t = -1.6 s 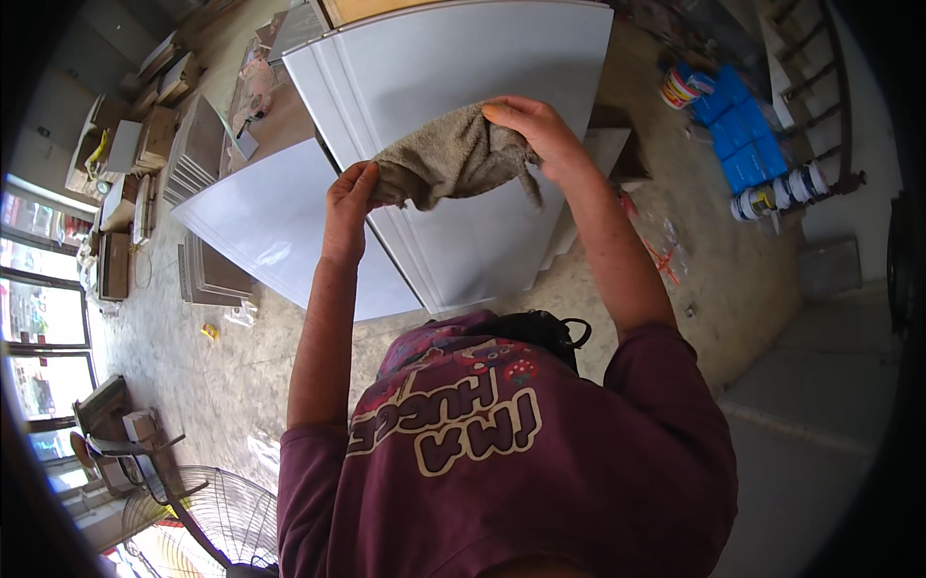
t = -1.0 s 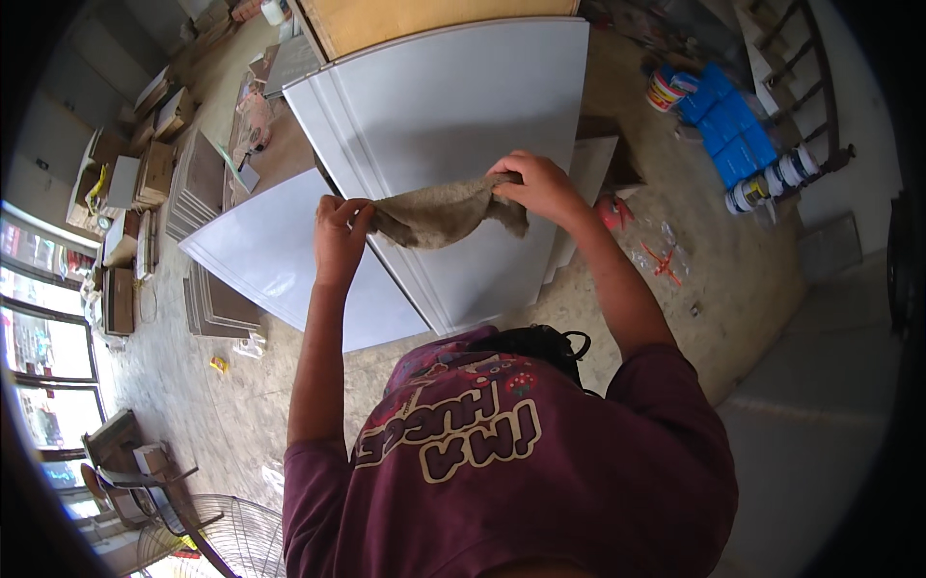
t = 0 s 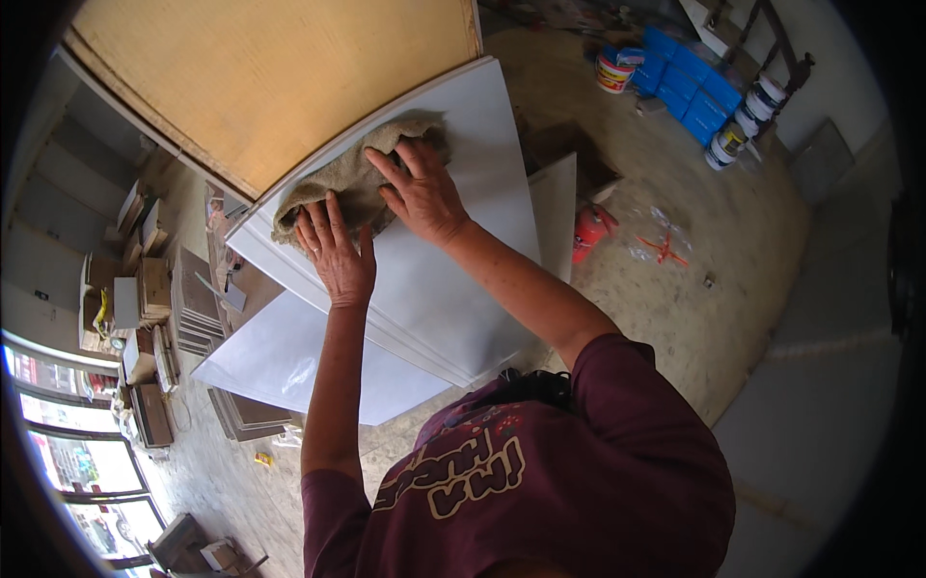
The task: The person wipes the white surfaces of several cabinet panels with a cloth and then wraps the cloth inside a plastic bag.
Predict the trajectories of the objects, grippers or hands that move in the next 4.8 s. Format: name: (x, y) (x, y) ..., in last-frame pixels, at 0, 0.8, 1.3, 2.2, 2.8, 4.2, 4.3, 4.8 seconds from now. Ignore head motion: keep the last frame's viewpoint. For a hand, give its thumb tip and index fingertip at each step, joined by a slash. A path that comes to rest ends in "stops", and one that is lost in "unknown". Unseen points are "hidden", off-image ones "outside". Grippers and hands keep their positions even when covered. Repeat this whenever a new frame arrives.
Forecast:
gray-brown cloth: (359, 176) (458, 203) (437, 168) (361, 272) (420, 146) (341, 271) (353, 285) (380, 309)
left hand: (363, 227)/(331, 193) (451, 263)/(450, 218) (424, 234)/(410, 189) (384, 319)/(345, 302) (437, 203)/(412, 160) (364, 307)/(339, 286) (380, 320)/(355, 299) (413, 331)/(378, 316)
right hand: (389, 189)/(374, 153) (486, 216)/(499, 178) (457, 170)/(472, 128) (378, 282)/(357, 272) (457, 142)/(455, 105) (367, 268)/(346, 252) (379, 281)/(359, 271) (402, 298)/(384, 296)

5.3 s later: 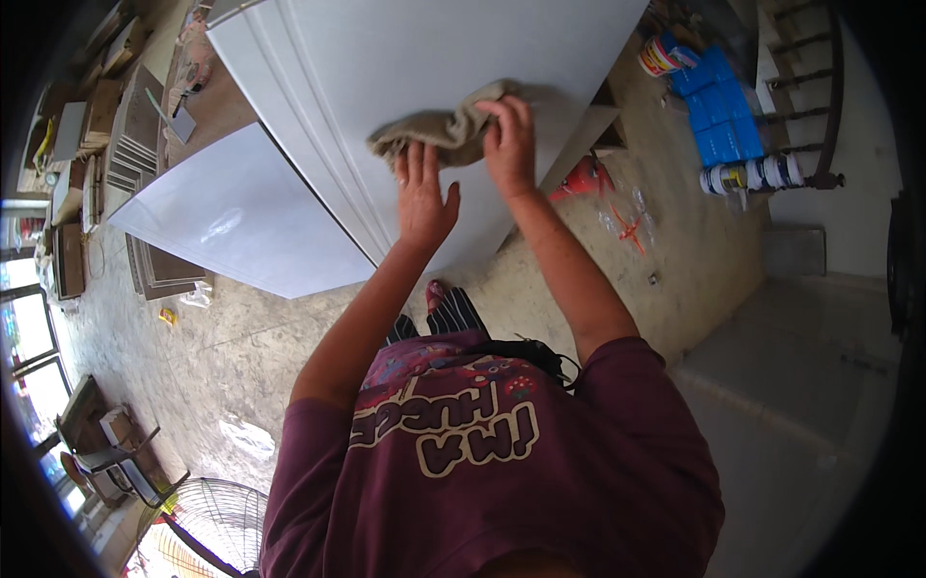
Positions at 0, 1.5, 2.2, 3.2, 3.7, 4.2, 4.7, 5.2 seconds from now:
gray-brown cloth: (446, 129) (361, 304) (262, 361) (234, 393) (193, 409) (169, 407) (150, 393) (148, 394)
left hand: (453, 184)/(429, 139) (344, 308)/(344, 310) (273, 371)/(273, 368) (229, 400)/(235, 388) (194, 411)/(195, 409) (171, 410)/(173, 410) (153, 397)/(154, 398) (148, 402)/(149, 402)
right hand: (497, 123)/(485, 104) (369, 281)/(365, 275) (262, 356)/(253, 353) (208, 374)/(208, 369) (174, 387)/(174, 383) (152, 392)/(152, 389) (136, 377)/(137, 376) (143, 375)/(146, 373)

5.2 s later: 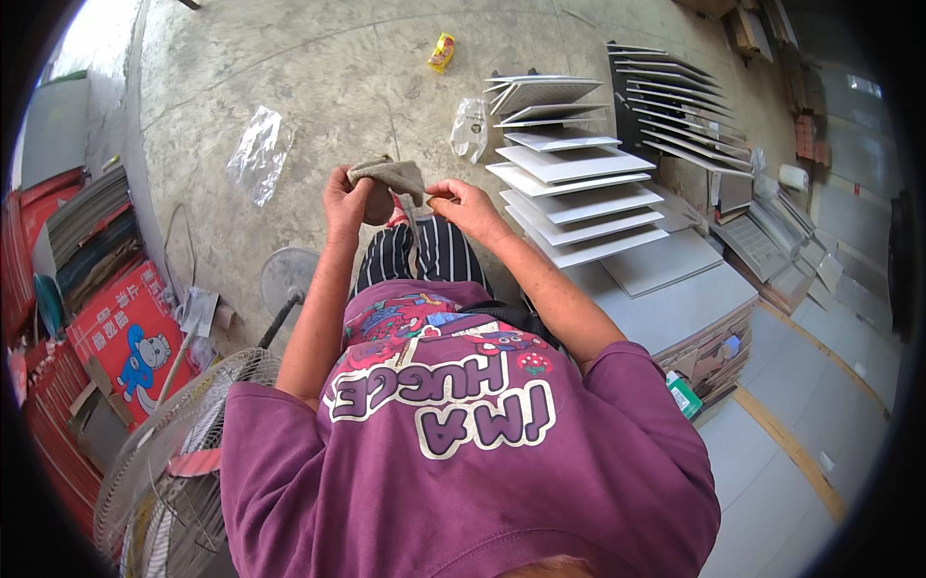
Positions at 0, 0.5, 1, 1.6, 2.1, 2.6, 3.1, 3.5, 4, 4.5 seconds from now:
gray-brown cloth: (386, 185) (395, 131) (475, 144) (458, 166) hidden hidden hidden hidden hidden hidden
small clear plastic bag: (469, 130) (469, 130) (469, 130) (469, 130) (468, 97) (458, 63) (456, 75) (431, 47) (292, 114) (321, 106)
yellow and red snack wrapper: (441, 52) (441, 52) (441, 52) (441, 52) (441, 52) (441, 52) (441, 52) (395, 37) (284, 152) (301, 145)
large clear plastic bag: (260, 155) (260, 155) (260, 155) (260, 155) (260, 155) (260, 155) (260, 155) (260, 155) (260, 155) (277, 144)
left hand: (368, 177)/(364, 169) (381, 133)/(377, 128) (490, 180)/(500, 168) (462, 195)/(473, 194) unknown
right hand: (433, 203)/(429, 194) (471, 154)/(472, 150) (477, 140)/(482, 135) (461, 132)/(464, 123) (454, 85)/(472, 87) (426, 56)/(445, 63) (444, 45)/(456, 56) (405, 48)/(411, 49) (290, 136)/(273, 134) (315, 126)/(312, 126)

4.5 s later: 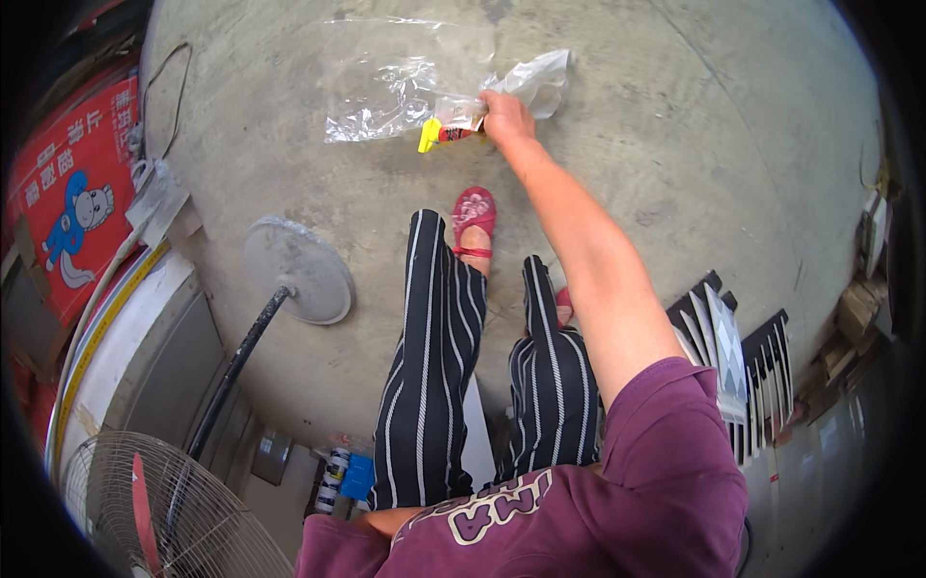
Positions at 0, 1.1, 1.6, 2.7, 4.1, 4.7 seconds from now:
small clear plastic bag: (531, 85) (806, 487) hidden hidden hidden hidden
yellow and red snack wrapper: (444, 133) (728, 534) (763, 560) hidden hidden hidden
right hand: (491, 110)/(486, 99) (758, 510)/(777, 502) (799, 528)/(817, 518) unknown

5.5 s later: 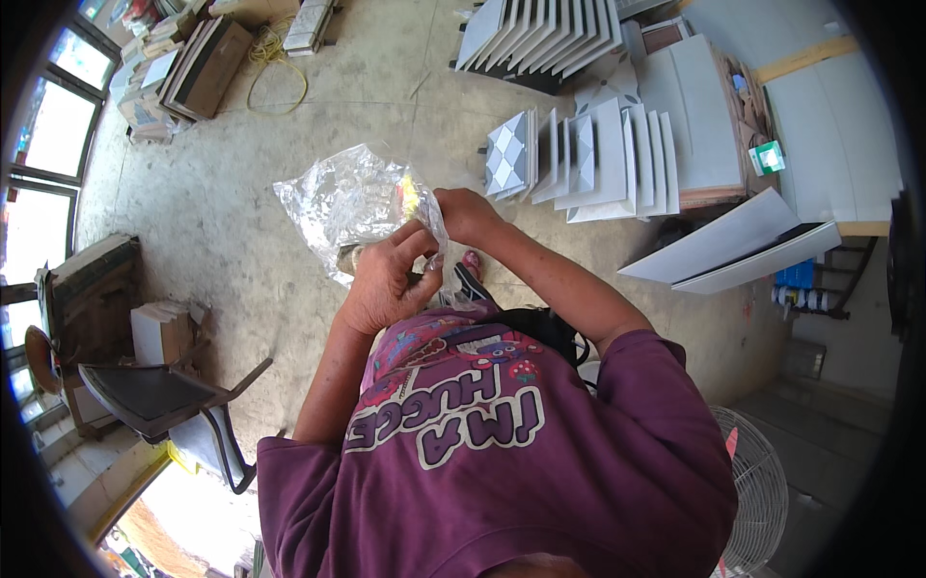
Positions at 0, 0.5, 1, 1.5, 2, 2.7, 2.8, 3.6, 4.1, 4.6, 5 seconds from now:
gray-brown cloth: (352, 259) (337, 241) (363, 167) (389, 104) (373, 120) (389, 115) (390, 118) (409, 77) (360, 42) (326, 6) outside
small clear plastic bag: hidden hidden hidden (407, 45) (392, 42) (420, 34) (418, 33) outside outside outside outside
yellow and red snack wrapper: (409, 195) (393, 161) (456, 76) (418, 90) (397, 107) (365, 105) (366, 106) (383, 59) (355, 20) outside outside
large clear plastic bag: (354, 205) (339, 187) (388, 99) (447, 56) (441, 55) (447, 56) (443, 49) (446, 17) outside outside outside
left hand: (433, 265)/(431, 255) (408, 250)/(406, 238) (393, 157)/(396, 139) (376, 65)/(382, 55) (382, 85)/(370, 64) (374, 74)/(368, 62) (376, 77)/(369, 64) (378, 31)/(367, 33) (352, 11)/(347, 3) outside outside
right hand: (423, 232)/(438, 216) (406, 195)/(411, 203) (440, 84)/(430, 79) (406, 86)/(411, 71) (385, 76)/(397, 56) (375, 80)/(389, 45) (380, 82)/(390, 46) (404, 40)/(406, 12) (366, 7)/outside outside outside

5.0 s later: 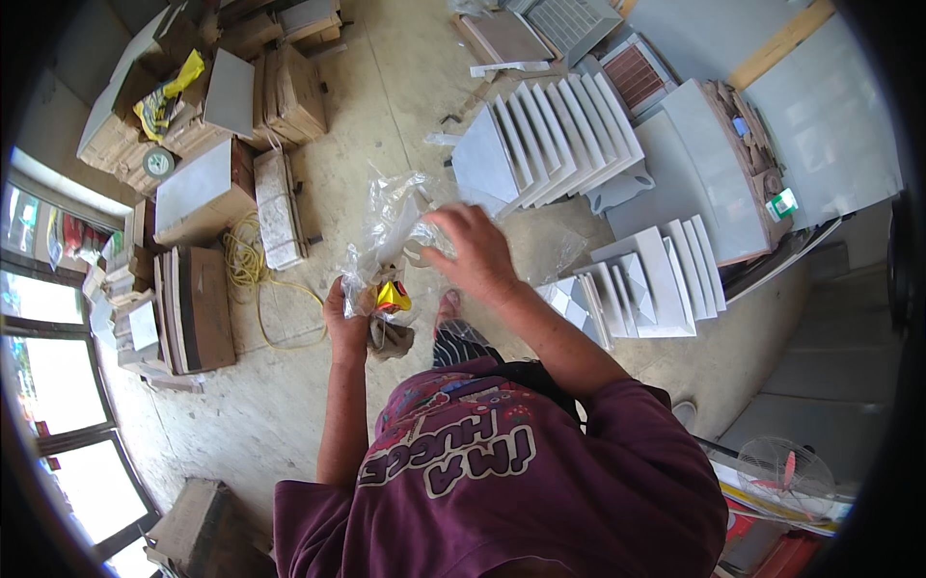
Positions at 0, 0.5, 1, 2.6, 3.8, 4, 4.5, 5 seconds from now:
gray-brown cloth: (389, 338) (369, 238) hidden hidden outside outside outside outside
small clear plastic bag: (391, 221) (385, 143) (382, 126) (383, 10) outside outside outside outside
yellow and red snack wrapper: (392, 296) (374, 198) (377, 167) (368, 28) outside outside outside outside
large clear plastic bag: (477, 238) (444, 224) (398, 193) (382, 31) outside outside outside outside
left hand: (369, 288)/(361, 274) (354, 196)/(338, 185) (361, 173)/(344, 151) (361, 28)/(354, 15) outside outside outside outside
right hand: (433, 248)/(432, 212) (435, 179)/(440, 177) (376, 166)/(383, 162) (377, 21)/(377, 31) outside outside outside outside

